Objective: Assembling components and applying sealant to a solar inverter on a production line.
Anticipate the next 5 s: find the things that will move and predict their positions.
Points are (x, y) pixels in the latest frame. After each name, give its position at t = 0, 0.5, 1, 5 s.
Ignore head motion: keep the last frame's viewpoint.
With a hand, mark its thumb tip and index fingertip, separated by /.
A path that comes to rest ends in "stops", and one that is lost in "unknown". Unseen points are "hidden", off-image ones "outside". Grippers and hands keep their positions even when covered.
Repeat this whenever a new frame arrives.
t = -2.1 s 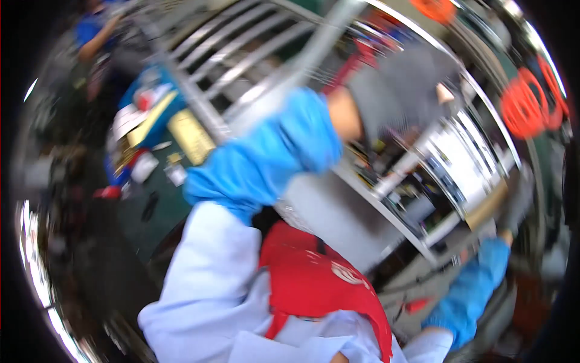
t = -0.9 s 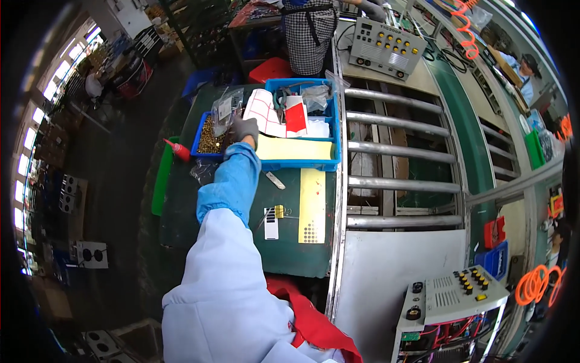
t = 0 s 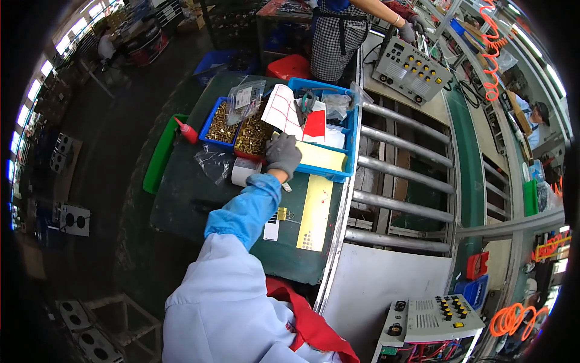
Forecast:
red and white sticker sheets: (292, 113) (292, 113) (292, 113) (274, 59)
plain yellow backing sheet: (319, 157) (311, 156) (319, 127) (314, 152)
left hand: (294, 146)/(292, 143) (287, 149)/(291, 137) (301, 108)/(303, 109) (244, 31)/(246, 23)

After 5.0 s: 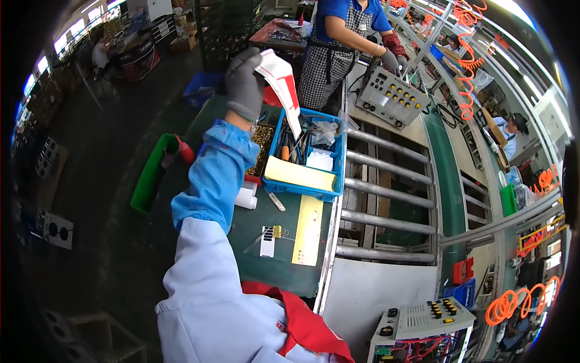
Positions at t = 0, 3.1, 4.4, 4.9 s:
open grey inverter chassis: (421, 336) (421, 336) (421, 336) (428, 355)
red and white sticker sheets: (281, 86) (286, 157) stops
left hand: (256, 57)/(257, 50) (303, 107)/(304, 102) (289, 134)/(294, 130) (299, 116)/(297, 112)

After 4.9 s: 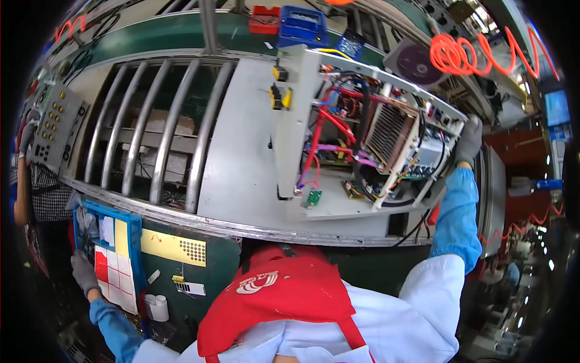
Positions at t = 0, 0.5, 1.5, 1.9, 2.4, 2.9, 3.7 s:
open grey inverter chassis: (362, 132) (374, 148) (361, 141) (359, 142) (374, 134) (397, 133) (414, 132)
green-handled screwdriver: hidden (333, 272) (386, 249) (386, 205) hidden hidden hidden
left hand: (81, 255)/(79, 254) (323, 259)/(326, 259) (396, 271)/(371, 245) (385, 212)/(375, 202) (396, 210)/(385, 203) (405, 200)/(395, 186) unknown
right hand: (473, 118)/(469, 115) (470, 115)/(467, 112) (459, 105)/(454, 103) (458, 104)/(453, 100) (461, 104)/(455, 99) stops

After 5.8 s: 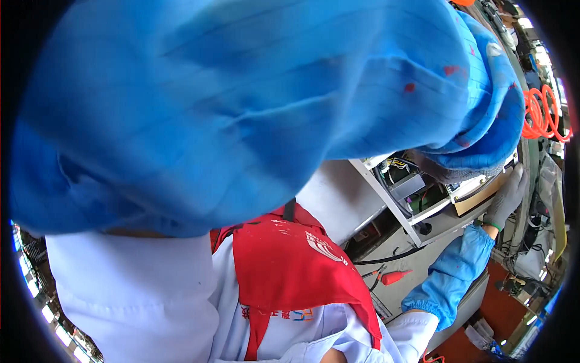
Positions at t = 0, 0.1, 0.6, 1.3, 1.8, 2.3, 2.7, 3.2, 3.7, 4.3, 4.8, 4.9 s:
open grey inverter chassis: (426, 191) (432, 181) (412, 117) (410, 126) (408, 121) (382, 103) (364, 107) (374, 103) (375, 108) (391, 104) (388, 104) (383, 103)
left hand: (384, 158)/(384, 146) (383, 158)/(382, 147) (394, 136)/(404, 127) (381, 149)/(394, 132) (367, 160)/(384, 142) (341, 192)/(348, 173) (159, 222)/(169, 199) (110, 82)/(109, 76) (145, 46)/(157, 38) (202, 49)/(215, 42) (234, 68)/(217, 32) (235, 65)/(217, 30)
right hand: (522, 166)/(518, 162) (521, 168)/(518, 164) (503, 174)/(495, 176) (501, 186)/(497, 186) (504, 188)/(502, 184) (471, 204)/(476, 198) (438, 233)/(443, 229) (425, 237)/(439, 226) (447, 255)/(451, 246) (429, 252)/(429, 236) (427, 250)/(423, 237) (424, 254)/(421, 240)

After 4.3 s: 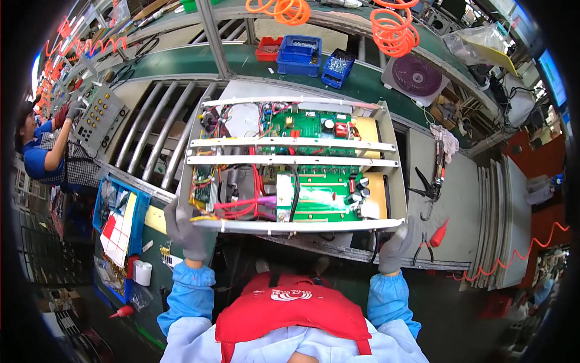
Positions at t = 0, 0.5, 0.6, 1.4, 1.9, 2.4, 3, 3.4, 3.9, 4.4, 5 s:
open grey inverter chassis: (292, 165) (293, 164) (290, 166) (275, 148) (281, 151) (296, 154) (296, 161) (292, 162) (281, 159) (286, 156) (277, 130)
left hand: (178, 209)/(181, 199) (201, 213)/(178, 203) (200, 212)/(178, 203) (174, 171)/(178, 163) (175, 182)/(177, 172) (184, 175)/(176, 171) (165, 180)/(164, 180) (167, 183)/(171, 178) (177, 181)/(182, 173) (184, 178)/(188, 169) (180, 102)/(184, 102)
right hand: (403, 224)/(402, 210) (398, 225)/(397, 215) (401, 229)/(398, 218) (390, 220)/(406, 216) (399, 229)/(400, 219) (392, 222)/(388, 208) (384, 230)/(387, 205) (390, 232)/(391, 210) (399, 241)/(396, 222) (417, 240)/(416, 228) (346, 216)/(365, 203)

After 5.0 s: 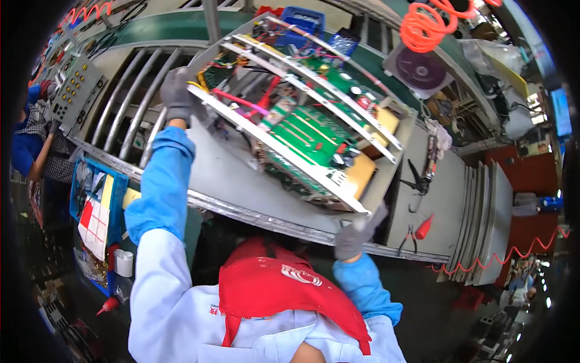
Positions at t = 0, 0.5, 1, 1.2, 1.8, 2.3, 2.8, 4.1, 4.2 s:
open grey inverter chassis: (299, 113) (322, 123) (341, 140) (336, 152) (279, 147) (277, 154) (297, 145) (308, 153) (312, 148)
left hand: (181, 69)/(185, 68) (260, 141)/(251, 137) (262, 140)/(259, 147) (241, 158)/(238, 159) (218, 167)/(217, 163) (221, 166)/(220, 166) (239, 155)/(236, 159) (276, 153)/(253, 140) (287, 151)/(264, 139)
right hand: (361, 212)/(377, 199) (437, 123)/(415, 117) (423, 125)/(406, 123) (406, 186)/(396, 178) (401, 172)/(394, 168) (378, 180)/(372, 177) (412, 185)/(403, 176) (368, 148)/(364, 143) (370, 150)/(366, 145)

